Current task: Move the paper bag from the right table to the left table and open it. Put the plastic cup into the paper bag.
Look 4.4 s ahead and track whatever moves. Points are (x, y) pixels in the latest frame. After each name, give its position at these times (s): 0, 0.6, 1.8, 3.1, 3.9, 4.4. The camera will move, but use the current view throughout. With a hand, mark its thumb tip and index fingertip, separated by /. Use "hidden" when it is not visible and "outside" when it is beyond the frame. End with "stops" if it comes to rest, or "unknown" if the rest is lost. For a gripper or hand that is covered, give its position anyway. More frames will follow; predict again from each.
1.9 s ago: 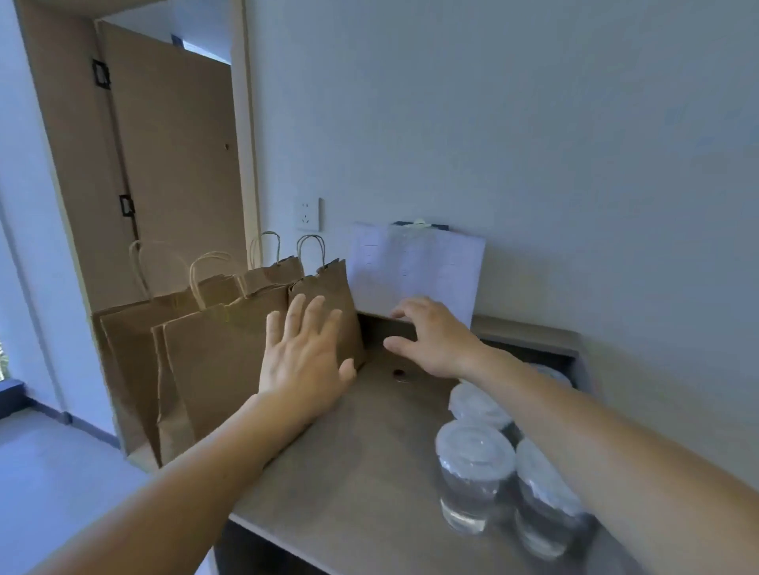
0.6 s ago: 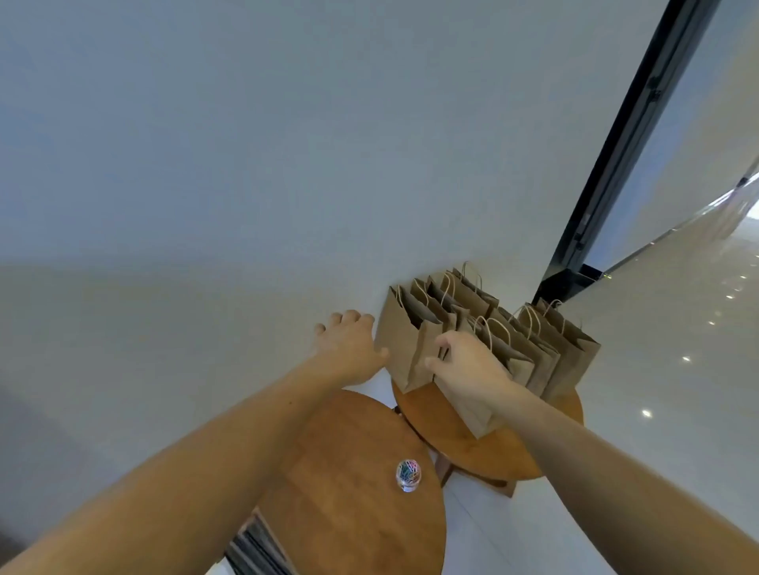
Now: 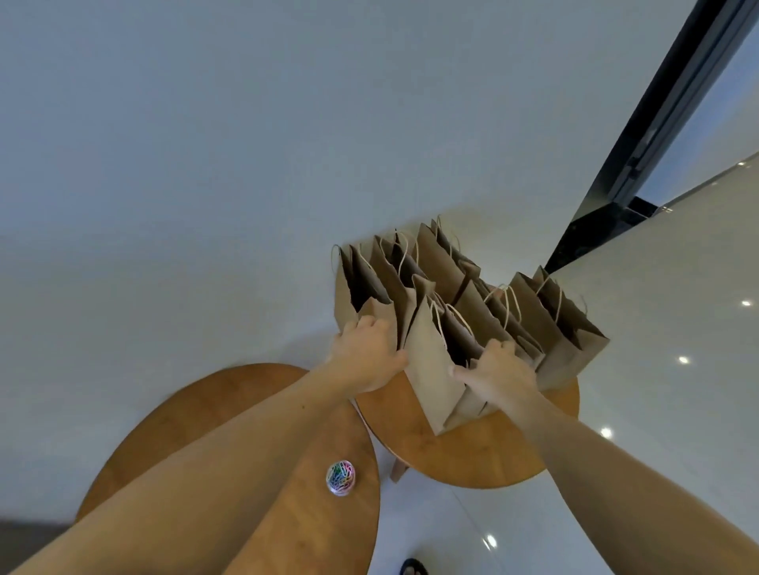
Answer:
brown paper bag: (444, 370) (434, 383) (187, 486) (175, 501) stops
left hand: (404, 348)/(387, 327) (366, 347)/(350, 327) (198, 490)/(178, 503) (3, 456)/outside unknown
right hand: (452, 365)/(487, 350) (442, 342)/(449, 356) (180, 473)/(222, 470) (131, 403)/(117, 375) unknown

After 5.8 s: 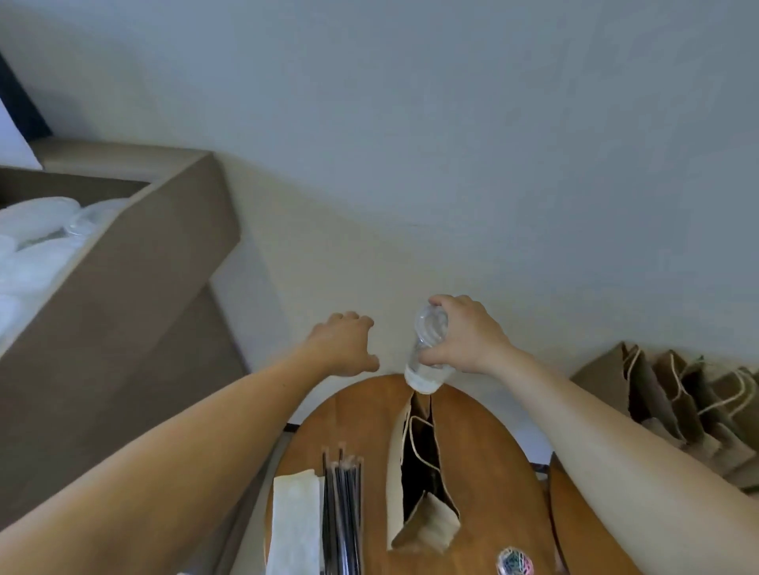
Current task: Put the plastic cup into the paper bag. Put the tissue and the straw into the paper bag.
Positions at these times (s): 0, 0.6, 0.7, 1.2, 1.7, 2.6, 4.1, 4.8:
brown paper bag: (420, 480) (428, 485) (427, 481) (436, 475) (433, 471) (426, 485) (431, 477) (431, 477)
clear lidded plastic cup: (429, 350) (417, 385) (424, 397) (434, 464) (410, 483) (421, 479) stops
white tissue: (295, 523) (295, 523) (295, 523) (295, 523) (295, 523) (295, 523) (286, 508) (286, 505)
left hand: (380, 361)/(369, 317) (394, 436)/(391, 456) (390, 428)/(387, 455) (400, 440)/(400, 454) (389, 456)/(388, 457) (373, 477)/(372, 436) (285, 498)/(276, 492) (287, 491)/(285, 493)
right hand: (416, 357)/(430, 297) (413, 397)/(415, 339) (422, 414)/(419, 353) (441, 490)/(415, 427) (415, 505)/(410, 449) (420, 402)/(402, 400) (311, 515)/(312, 507) (347, 525)/(346, 530)

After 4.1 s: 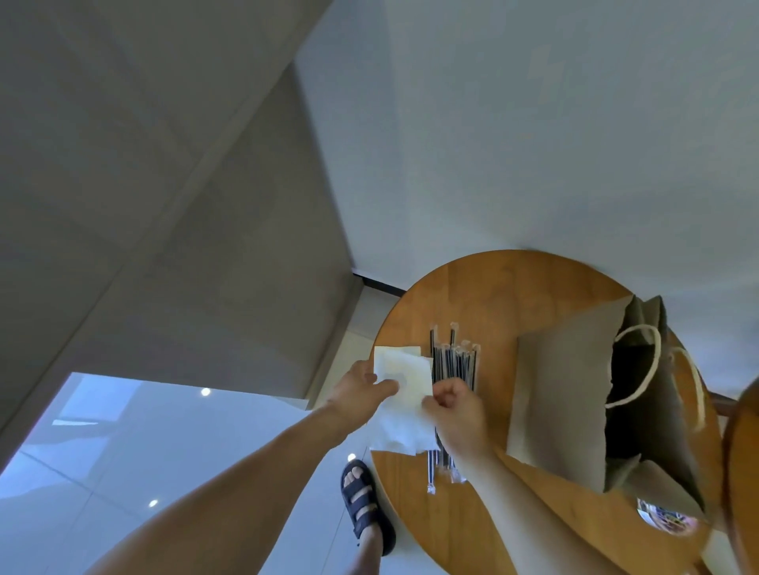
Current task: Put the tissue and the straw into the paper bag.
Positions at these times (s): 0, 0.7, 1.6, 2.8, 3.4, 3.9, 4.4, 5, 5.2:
brown paper bag: (599, 403) (599, 403) (599, 403) (601, 426) (600, 418) (603, 392) (588, 397) (602, 410) (585, 405)
white tissue: (404, 400) (404, 398) (491, 295) (698, 284) (628, 347) (583, 381) (602, 399) (648, 420) hidden
wrapped black straw: hidden (456, 403) (490, 305) (701, 293) (617, 357) (585, 381) (606, 391) (651, 429) hidden
left hand: (396, 380)/(381, 367) (398, 372)/(395, 373) (489, 290)/(491, 287) (604, 387)/(582, 395) (579, 365)/(575, 393) (588, 381)/(584, 401) (595, 382)/(584, 400) (672, 453)/(632, 419) (697, 457)/(681, 450)
right hand: (424, 402)/(427, 396) (457, 412)/(456, 417) (470, 327)/(494, 322) (659, 304)/(664, 297) (614, 370)/(628, 380) (585, 382)/(582, 385) (605, 362)/(597, 349) (679, 351)/(640, 368) (662, 356)/(624, 391)

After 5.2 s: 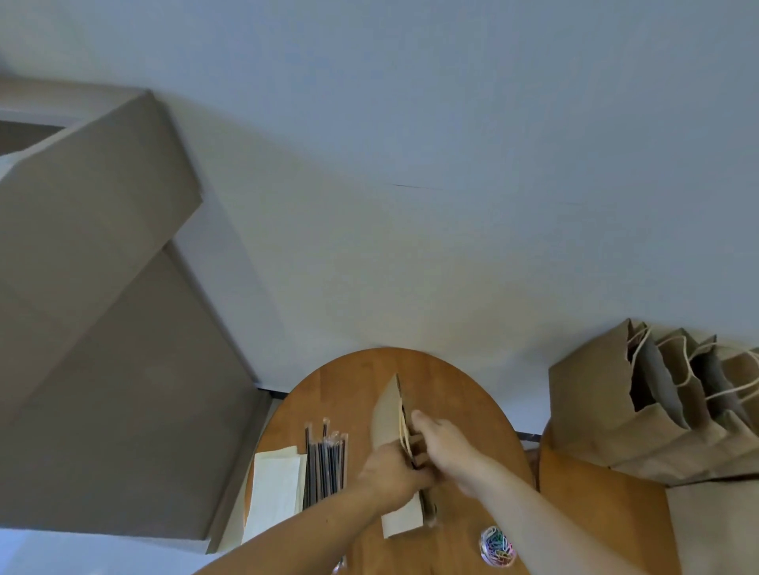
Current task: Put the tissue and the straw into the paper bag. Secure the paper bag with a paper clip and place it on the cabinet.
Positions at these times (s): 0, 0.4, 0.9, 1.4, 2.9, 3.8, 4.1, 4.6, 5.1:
brown paper bag: (401, 462) (420, 457) (431, 451) (441, 446) (443, 447) (427, 452) stops
left hand: (439, 478)/(432, 476) (408, 427)/(403, 443) (413, 420)/(405, 430) (423, 414)/(417, 425) (423, 417)/(425, 424) (422, 411)/(417, 418) (425, 410)/(414, 423) (424, 408)/(417, 421) (423, 408)/(422, 419)
right hand: (413, 411)/(398, 442) (446, 418)/(444, 385) (450, 424)/(457, 429) (497, 511)/(494, 518) outside/(506, 562) (431, 414)/(424, 406) (433, 410)/(424, 406) (432, 407)/(432, 405) (426, 409)/(429, 404)

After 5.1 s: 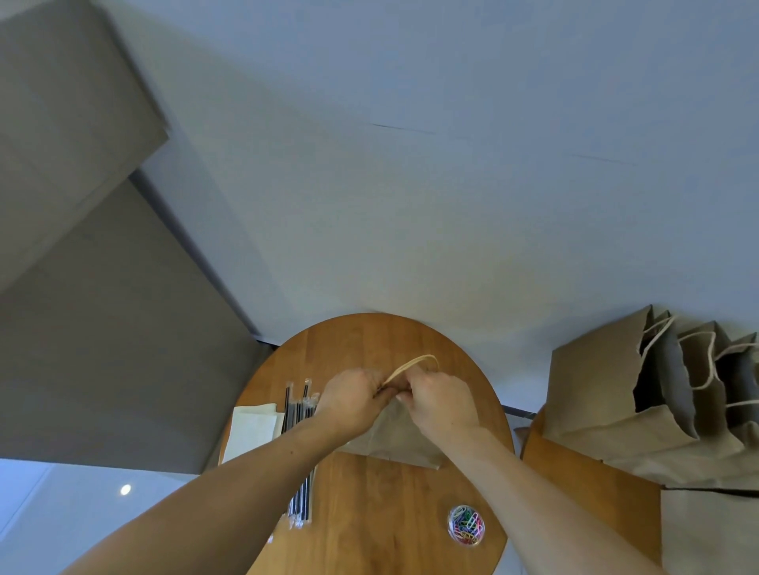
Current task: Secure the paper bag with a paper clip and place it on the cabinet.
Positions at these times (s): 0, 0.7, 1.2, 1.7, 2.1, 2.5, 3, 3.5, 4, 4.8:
brown paper bag: (394, 432) (399, 425) (391, 427) (234, 469) hidden hidden hidden outside outside outside
small paper clip: hidden (399, 397) (397, 392) (248, 377) hidden hidden hidden outside hidden hidden
left hand: (395, 384)/(393, 394) (353, 409)/(346, 360) (335, 395)/(344, 395) (149, 406)/(159, 406) unknown
right hand: (397, 385)/(403, 379) (431, 424)/(454, 367) (444, 406)/(441, 403) (339, 388)/(347, 401) outside unknown

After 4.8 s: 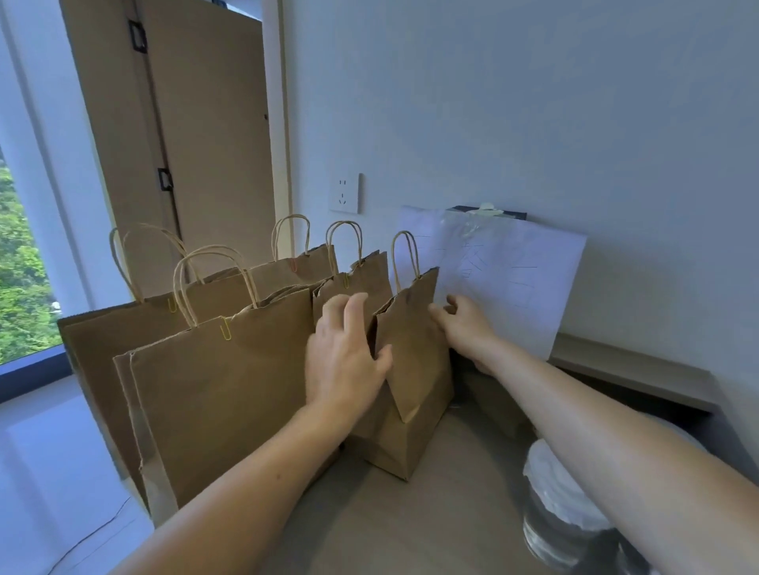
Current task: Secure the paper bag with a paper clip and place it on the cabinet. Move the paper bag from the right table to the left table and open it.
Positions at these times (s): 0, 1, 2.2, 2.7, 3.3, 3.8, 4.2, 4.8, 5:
brown paper bag: (409, 373) outside hidden hidden hidden hidden hidden hidden hidden
left hand: (388, 346)/(365, 295) outside unknown

